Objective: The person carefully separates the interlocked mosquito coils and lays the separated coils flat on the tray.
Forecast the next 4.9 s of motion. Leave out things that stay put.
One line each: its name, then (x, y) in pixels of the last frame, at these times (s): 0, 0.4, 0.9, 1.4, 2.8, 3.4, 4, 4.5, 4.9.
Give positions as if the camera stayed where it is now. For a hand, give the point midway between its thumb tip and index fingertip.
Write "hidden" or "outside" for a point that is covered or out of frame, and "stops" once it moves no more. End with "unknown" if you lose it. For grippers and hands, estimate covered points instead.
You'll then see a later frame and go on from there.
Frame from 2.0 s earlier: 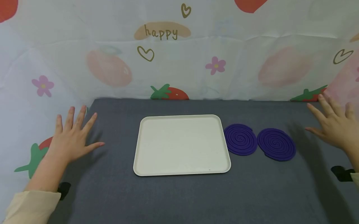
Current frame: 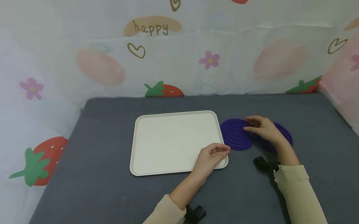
purple spiral mosquito coil: (236, 134) (238, 135) (242, 134) (240, 128) (205, 123) (187, 111) (188, 116) stops
purple spiral mosquito coil: (236, 134) (238, 135) (242, 134) (240, 128) (205, 123) (187, 111) (188, 116) stops
left hand: (223, 147) (223, 145) (222, 145) (219, 143) (195, 124) (178, 112) (179, 118) stops
right hand: (238, 122) (238, 122) (240, 120) (243, 117) (209, 120) (192, 109) (189, 114) stops

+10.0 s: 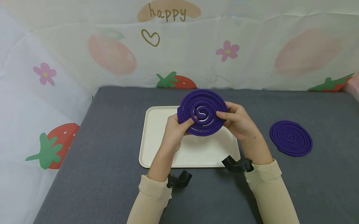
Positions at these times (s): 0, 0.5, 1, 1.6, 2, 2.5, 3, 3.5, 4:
purple spiral mosquito coil: (203, 113) (203, 112) (202, 112) (204, 113) (203, 113) (202, 112) (201, 112) (202, 114) (210, 110)
purple spiral mosquito coil: (203, 113) (203, 112) (202, 112) (204, 113) (203, 113) (202, 112) (201, 112) (202, 114) (211, 110)
right hand: (210, 110) (214, 108) (215, 108) (218, 106) (217, 106) (216, 105) (214, 106) (212, 110) (218, 107)

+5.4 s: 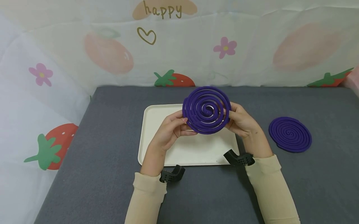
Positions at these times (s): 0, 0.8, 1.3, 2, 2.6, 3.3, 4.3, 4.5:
purple spiral mosquito coil: (206, 110) (208, 110) (208, 111) (201, 115) (187, 107) (180, 108) (172, 119) (172, 119)
purple spiral mosquito coil: (208, 110) (209, 110) (210, 111) (209, 122) (197, 114) (202, 112) stops
left hand: (189, 115) (188, 112) (188, 116) (189, 114) (177, 110) (170, 109) (166, 121) (164, 120)

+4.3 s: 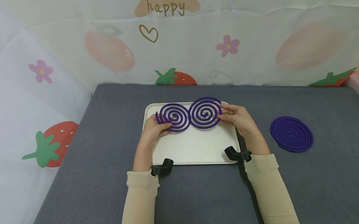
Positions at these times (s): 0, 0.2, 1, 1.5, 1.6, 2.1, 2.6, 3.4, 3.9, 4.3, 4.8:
purple interlocked double mosquito coil: (292, 134) (292, 134) (292, 134) (292, 134) (292, 134) (292, 134) (292, 134) (298, 135) (301, 137) (304, 137) (299, 132)
left hand: (167, 120) (165, 119) (157, 114) (155, 110) (154, 109) (188, 112) (240, 134) (270, 137) (268, 137) (268, 137) (271, 137)
right hand: (215, 111) (216, 110) (217, 110) (218, 109) (218, 108) (245, 115) (279, 124) (301, 125) (302, 127) unknown

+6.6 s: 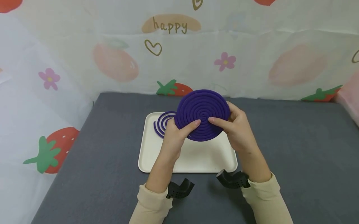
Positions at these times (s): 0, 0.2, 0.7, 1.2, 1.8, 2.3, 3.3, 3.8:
purple interlocked double mosquito coil: (203, 115) (203, 115) (203, 116) (204, 115) (204, 116) (205, 115) (207, 118) (210, 117)

